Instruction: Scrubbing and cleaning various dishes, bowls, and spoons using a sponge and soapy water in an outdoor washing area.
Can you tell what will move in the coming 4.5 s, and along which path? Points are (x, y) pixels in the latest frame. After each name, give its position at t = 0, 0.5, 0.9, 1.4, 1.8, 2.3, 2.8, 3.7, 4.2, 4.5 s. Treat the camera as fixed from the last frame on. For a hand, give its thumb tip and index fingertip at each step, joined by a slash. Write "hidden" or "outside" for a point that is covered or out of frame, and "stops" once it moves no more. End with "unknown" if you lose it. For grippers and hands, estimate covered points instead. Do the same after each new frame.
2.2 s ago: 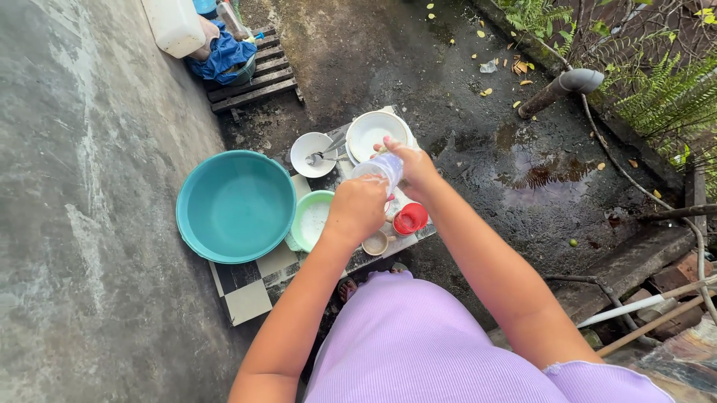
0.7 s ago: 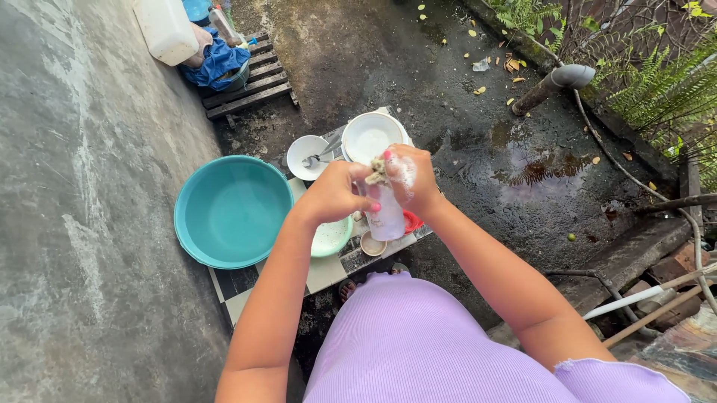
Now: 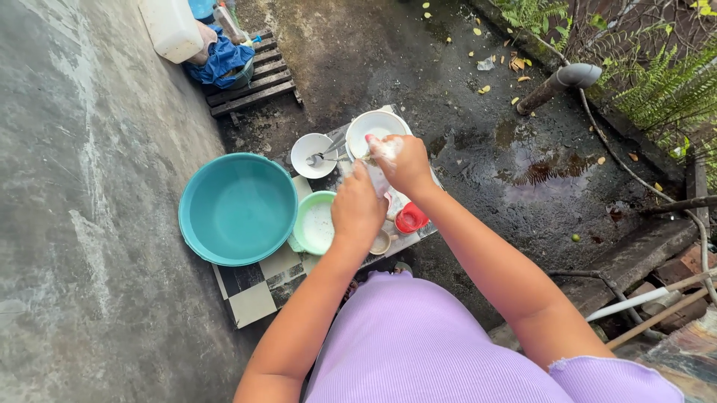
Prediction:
translucent plastic cup: (378, 180) (372, 181) (374, 183) (376, 185) (371, 189) (377, 196) (366, 188) (374, 202) (392, 201) (392, 201)
soapy greenish sponge: (373, 154) (372, 140) (369, 137) (377, 145) (375, 146) (374, 154) (393, 144) (405, 172) hidden hidden
left hand: (382, 198)/(355, 161) (382, 186)/(387, 176) (397, 177)/(363, 144) (396, 187)/(381, 166) (371, 179)/(393, 177) (394, 196)/(388, 185) (353, 165)/(389, 175) (381, 211)/(363, 189) (363, 205)/(352, 198) (349, 198)/(343, 194)
right hand: (368, 142)/(379, 154) (368, 130)/(375, 148) (353, 136)/(365, 142) (360, 144)/(370, 153) (366, 135)/(373, 153) (359, 149)/(370, 160) (395, 124)/(385, 140) (397, 162)/(398, 163) (360, 147)/(347, 127) (360, 151)/(359, 152)

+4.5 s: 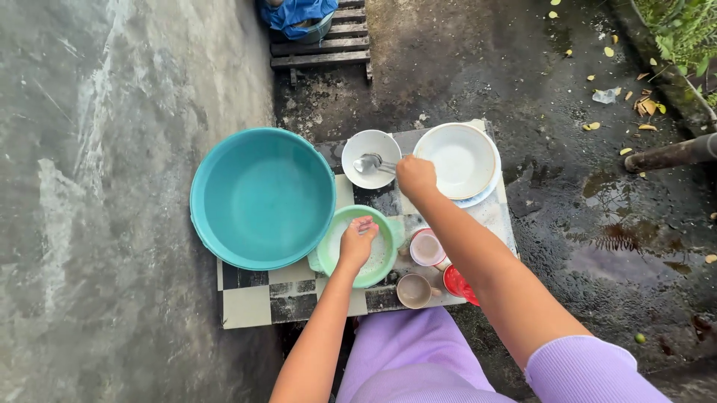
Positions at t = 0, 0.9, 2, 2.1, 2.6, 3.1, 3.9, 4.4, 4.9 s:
soapy greenish sponge: hidden (370, 266) (364, 232) (362, 233) (368, 256) (374, 264) (397, 258) (396, 249) (400, 231)
metal spoon: (376, 165) (349, 252) hidden hidden (339, 247) (329, 254) (344, 256) (377, 277) (390, 288)
left hand: (376, 228)/(370, 218) (361, 252)/(367, 258) (356, 250)/(355, 251) (355, 241)/(351, 250) (355, 255)/(356, 256) (353, 253)/(353, 255) (346, 248)/(365, 255) (377, 260)/(382, 280) (386, 277)/(392, 286)
right hand: (407, 173)/(406, 173) (371, 254)/(385, 256) (369, 243)/(368, 233) (362, 241)/(366, 233) (375, 244)/(373, 241) (373, 258)/(368, 250) (414, 247)/(400, 232) (413, 245)/(408, 211) (399, 225)/(393, 225)

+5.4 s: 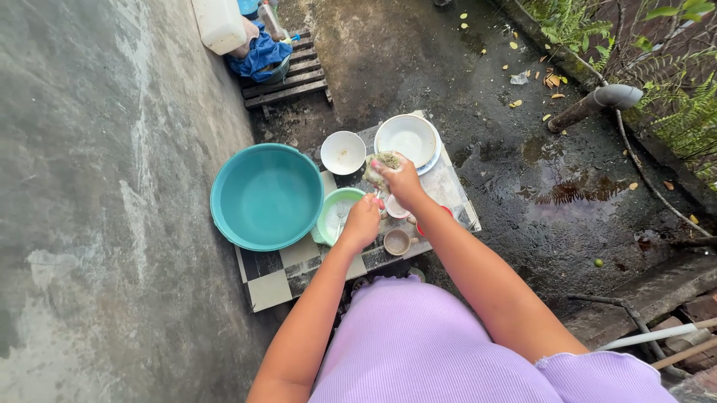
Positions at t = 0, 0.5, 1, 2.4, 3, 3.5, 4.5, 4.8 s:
soapy greenish sponge: (381, 168) (382, 155) (386, 146) (380, 172) (392, 174) (423, 190) (433, 200) (401, 193)
metal spoon: (378, 188) (379, 178) (377, 172) (376, 135) (351, 157) (384, 186) (404, 215) hidden
left hand: (375, 199)/(380, 207) (377, 190)/(384, 198) (374, 184)/(379, 193) (376, 196)/(384, 201) (343, 144)/(355, 145) (353, 171)/(360, 174) (401, 213)/(409, 208) (360, 214)/(354, 210)
right hand: (373, 165)/(373, 161) (378, 155)/(377, 140) (375, 147)/(380, 133) (375, 170)/(376, 161) (376, 181)/(383, 181) (410, 196)/(417, 201) (429, 206)/(437, 194) (404, 182)/(393, 178)

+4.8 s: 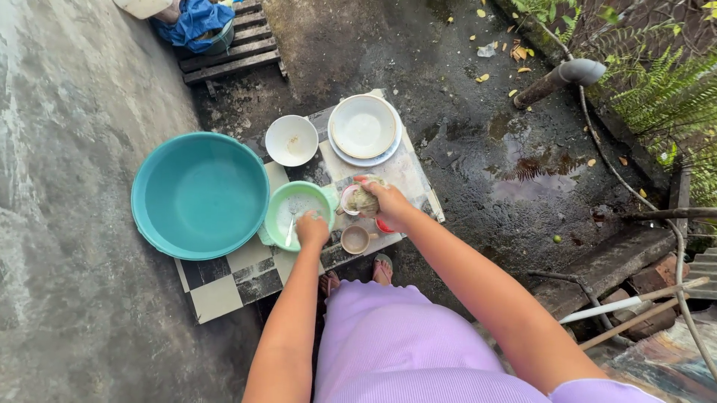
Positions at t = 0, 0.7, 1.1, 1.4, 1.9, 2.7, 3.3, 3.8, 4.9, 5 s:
soapy greenish sponge: (363, 198) (336, 204) (342, 210) (326, 203) (336, 181) (364, 152) (366, 155) (336, 200) (347, 192) (358, 194)
metal spoon: (291, 229) (311, 218) (310, 212) (313, 224) (313, 217) (338, 201) (342, 205) (349, 175) (315, 175) (319, 178)
left hand: (322, 217)/(315, 212) (325, 221)/(318, 229) (318, 232)/(323, 229) (315, 241)/(322, 247) (318, 224)/(326, 233) (341, 212)/(343, 220) (344, 217)/(347, 226) (340, 214)/(348, 223) (328, 160)/(333, 154) (325, 154)/(332, 153)
right hand: (365, 187)/(354, 182) (339, 194)/(328, 187) (343, 201)/(337, 195) (324, 198)/(321, 186) (325, 174)/(326, 175) (354, 153)/(354, 146) (359, 149)/(361, 143) (335, 164)/(327, 174) (330, 195)/(342, 202) (339, 200)/(350, 205)

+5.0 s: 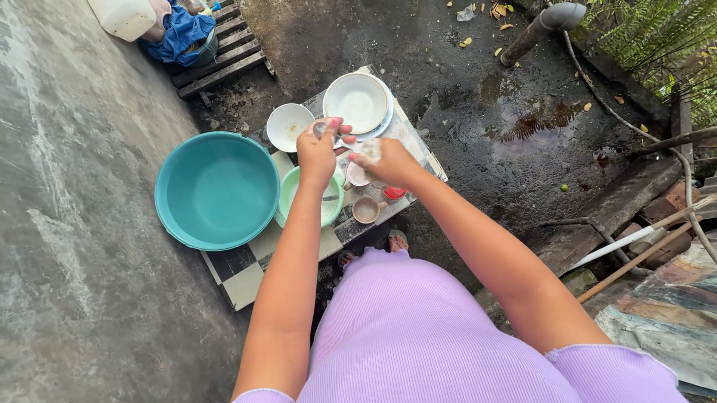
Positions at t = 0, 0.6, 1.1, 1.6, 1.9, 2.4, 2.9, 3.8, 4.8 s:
soapy greenish sponge: (369, 152) (425, 159) (422, 161) (396, 174) (395, 138) (377, 124) (376, 125) (387, 133) (440, 139)
metal spoon: (335, 138) (394, 165) (373, 160) (348, 143) (351, 136) (361, 146) (361, 144) (356, 144) (384, 185)
left hand: (335, 121)/(340, 120) (340, 158)/(340, 157) (354, 149)/(350, 146) (342, 136)/(351, 137) (348, 131)/(356, 141) (363, 147)/(364, 146) (358, 145)/(357, 152) (348, 148)/(347, 153) (376, 197)/(374, 196)
right hand: (353, 159)/(363, 164) (418, 163)/(422, 164) (404, 166)/(406, 167) (386, 168)/(383, 159) (408, 128)/(392, 115) (364, 134)/(369, 123) (364, 136)/(367, 118) (382, 124)/(375, 108) (425, 142)/(432, 137)

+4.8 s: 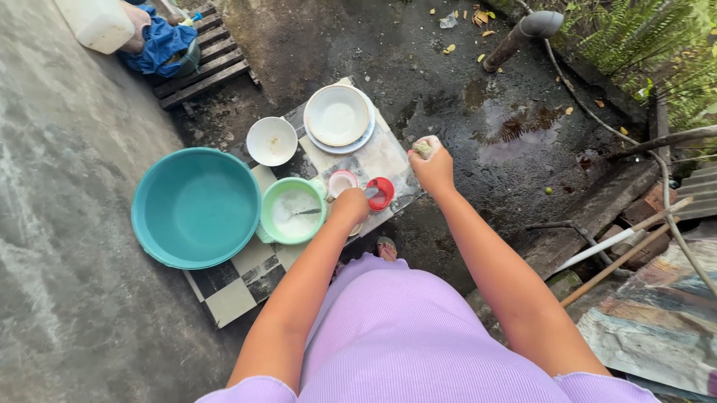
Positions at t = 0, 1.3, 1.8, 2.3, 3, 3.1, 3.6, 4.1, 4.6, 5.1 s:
soapy greenish sponge: (423, 148) (337, 180) (338, 178) (329, 156) (332, 149) (332, 148) (335, 145) (323, 167) (312, 168) (326, 158)
metal spoon: (305, 213) (307, 209) (325, 186) (316, 184) (321, 179) (319, 179) (321, 173) (321, 146) (306, 146) (329, 143)
left hand: (361, 205)/(360, 203) (317, 214)/(317, 208) (332, 204)/(342, 209) (328, 193)/(338, 199) (331, 185)/(338, 192) (330, 185)/(338, 191) (332, 181)/(340, 186) (324, 188)/(325, 189) (325, 201)/(327, 208) (331, 213)/(330, 216)
right hand: (409, 151)/(416, 146) (338, 175)/(329, 167) (334, 165)/(335, 149) (319, 162)/(316, 155) (323, 142)/(324, 123) (321, 149)/(321, 123) (328, 136)/(324, 116) (313, 142)/(310, 150) (296, 158)/(302, 164) (321, 127)/(318, 137)

